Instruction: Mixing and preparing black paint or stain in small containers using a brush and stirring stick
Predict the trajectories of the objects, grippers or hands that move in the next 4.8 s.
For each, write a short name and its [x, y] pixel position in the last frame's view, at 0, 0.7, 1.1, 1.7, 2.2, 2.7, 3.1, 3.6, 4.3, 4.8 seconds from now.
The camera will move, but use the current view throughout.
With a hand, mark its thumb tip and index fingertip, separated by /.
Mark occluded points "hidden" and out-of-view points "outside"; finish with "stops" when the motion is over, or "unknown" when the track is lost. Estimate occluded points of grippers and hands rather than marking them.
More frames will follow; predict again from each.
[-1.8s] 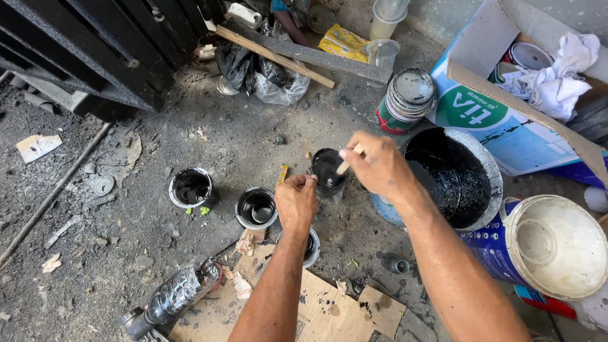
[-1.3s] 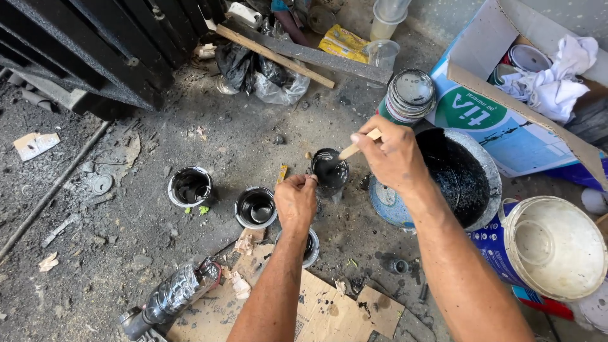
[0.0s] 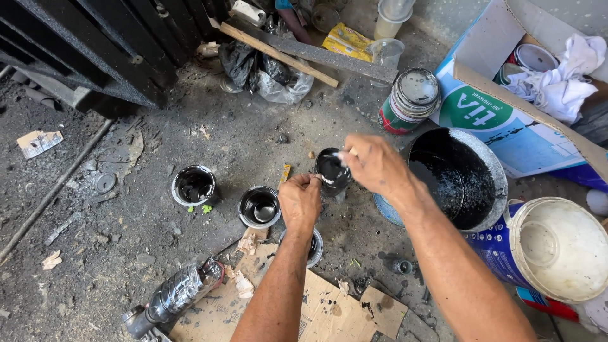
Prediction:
wooden stirring stick: [346, 160] [351, 149] [352, 150] [347, 166] [348, 166] [341, 162] [343, 165] [344, 154] [342, 166] [352, 147]
right hand: [346, 154]/[347, 162] [358, 141]/[361, 144] [352, 144]/[359, 146] [344, 154]/[346, 163] [346, 152]/[350, 158] [341, 151]/[341, 158] [339, 154]/[341, 160] [348, 145]/[349, 153] [340, 156]/[342, 163] [355, 134]/[360, 142]

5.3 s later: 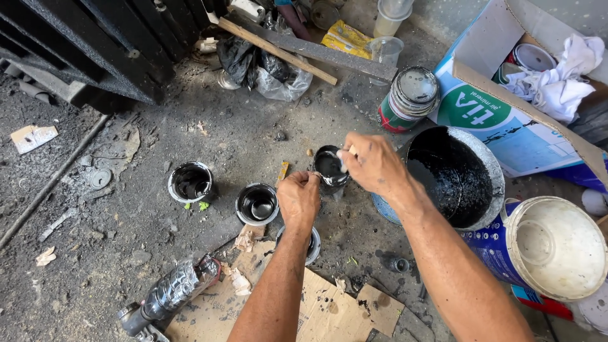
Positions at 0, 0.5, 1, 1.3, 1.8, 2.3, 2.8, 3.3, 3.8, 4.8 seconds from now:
wooden stirring stick: [346, 164] [347, 148] [342, 168] [343, 169] [345, 152] [342, 162] [347, 166] [345, 151] [340, 167] [341, 168]
right hand: [344, 155]/[346, 161] [351, 136]/[356, 141] [341, 162]/[346, 167] [343, 163]/[345, 169] [348, 146]/[350, 152] [341, 153]/[343, 157] [345, 158]/[347, 164] [348, 143]/[349, 149] [337, 158]/[338, 164] [339, 154]/[342, 160]

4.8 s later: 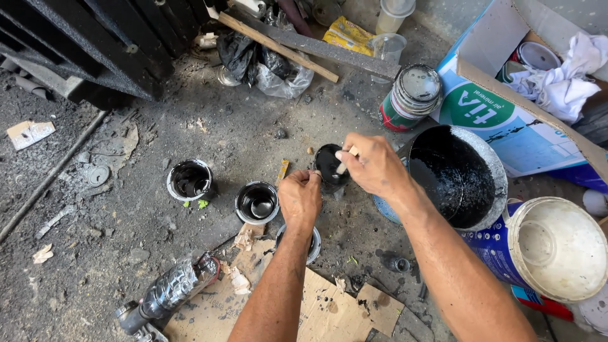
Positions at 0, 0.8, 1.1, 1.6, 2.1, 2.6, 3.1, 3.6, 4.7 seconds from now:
wooden stirring stick: [343, 166] [343, 149] [340, 156] [350, 163] [353, 149] [342, 166] [346, 161] [345, 149] [355, 154]
right hand: [341, 152]/[343, 158] [346, 139]/[347, 146] [339, 146]/[338, 150] [348, 156]/[349, 160] [360, 140]/[362, 144] [339, 160]/[342, 165] [347, 155]/[349, 159] [350, 144]/[349, 147] [357, 144]/[363, 145]

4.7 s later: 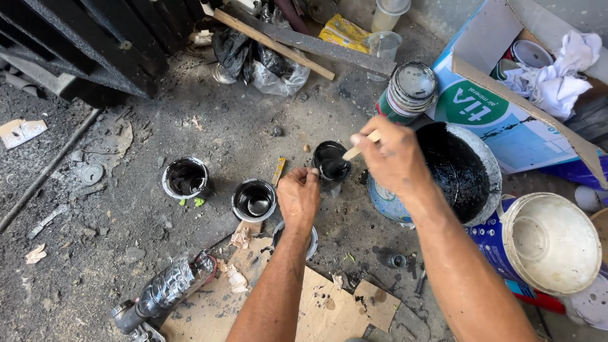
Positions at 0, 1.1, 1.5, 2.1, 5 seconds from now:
wooden stirring stick: [352, 152] [407, 179] [423, 213] [412, 221] hidden
left hand: [315, 174]/[319, 174] [124, 313]/[113, 332] outside outside unknown
right hand: [354, 142]/[361, 142] [442, 139]/[459, 136] [489, 140]/[521, 145] [493, 147]/[518, 160] outside/[520, 340]

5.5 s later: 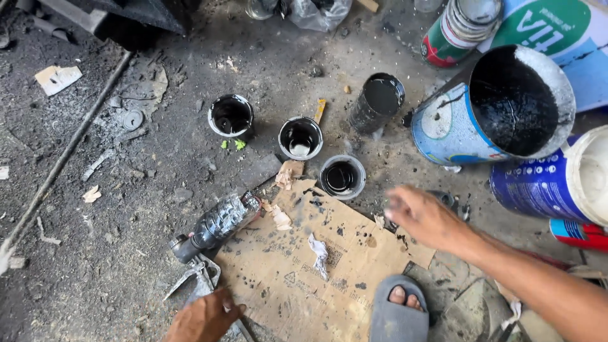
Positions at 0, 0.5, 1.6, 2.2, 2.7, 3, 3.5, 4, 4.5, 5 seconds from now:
tall black paint container (cut plastic bottle): [377, 102] [377, 102] [377, 102] [377, 103] [377, 104] [375, 102] [393, 121] [426, 169] [407, 189] [422, 181]
clear plastic cup with black paint: [342, 177] [349, 176] [262, 219] [264, 230] [278, 217] [286, 209] [301, 196] [333, 173] [336, 190] [325, 192]
left hand: [242, 307]/[231, 310] [271, 289]/[265, 289] [285, 234]/[277, 197] [271, 254]/[279, 241] unknown
right hand: [390, 212]/[388, 200] [371, 169]/[369, 171] [369, 142]/[405, 120] [352, 127]/[389, 109] [356, 131]/[392, 109] [354, 127]/[391, 103] [372, 151]/[421, 130] [417, 208]/[429, 147] [440, 217]/[425, 159] [455, 208]/[430, 144]

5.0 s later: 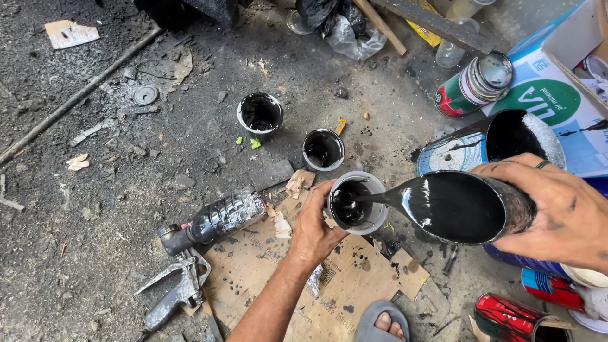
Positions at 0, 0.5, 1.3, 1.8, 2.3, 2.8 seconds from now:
tall black paint container (cut plastic bottle): [463, 206] [460, 207] [457, 211] [506, 210] [477, 149] [397, 118]
clear plastic cup with black paint: [357, 202] [360, 203] [363, 203] [362, 200] [358, 200] [344, 220]
left hand: [362, 224]/[336, 183] [364, 225]/[339, 182] [365, 225]/[342, 183] [365, 224]/[340, 182] [367, 217]/[342, 181] [356, 227]/[334, 197]
right hand: [484, 237]/[472, 175] [487, 232]/[468, 175] [472, 257]/[448, 186] [468, 263]/[447, 185] [434, 194]/[447, 134] [371, 140]/[409, 124]

